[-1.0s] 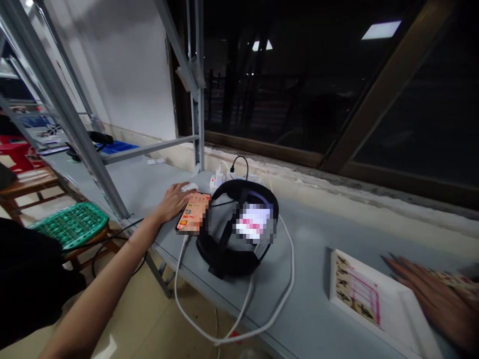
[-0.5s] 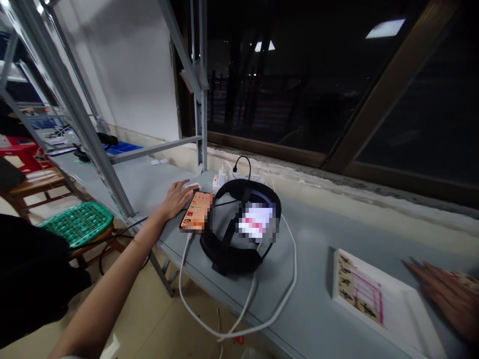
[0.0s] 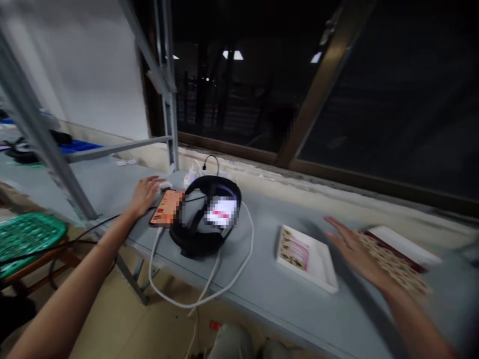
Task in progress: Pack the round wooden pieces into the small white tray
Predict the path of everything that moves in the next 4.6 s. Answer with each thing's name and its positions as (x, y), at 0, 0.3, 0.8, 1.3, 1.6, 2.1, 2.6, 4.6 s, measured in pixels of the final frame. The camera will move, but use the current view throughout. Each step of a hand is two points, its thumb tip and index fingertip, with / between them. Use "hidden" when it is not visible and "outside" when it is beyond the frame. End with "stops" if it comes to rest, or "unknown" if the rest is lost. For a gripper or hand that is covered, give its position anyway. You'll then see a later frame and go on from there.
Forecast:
small white tray: (306, 258) (306, 258) (296, 247) (293, 245) (294, 246) (285, 249) (287, 244) (296, 254)
round wooden chess piece: hidden hidden hidden hidden (351, 250) (281, 231) hidden hidden
left hand: (158, 183)/(166, 180) (226, 205)/(232, 199) (284, 227)/(281, 223) (281, 225)/(280, 221) (281, 226)/(281, 222) (278, 224)/(280, 221) (278, 223)/(280, 220) (278, 228)/(275, 226)

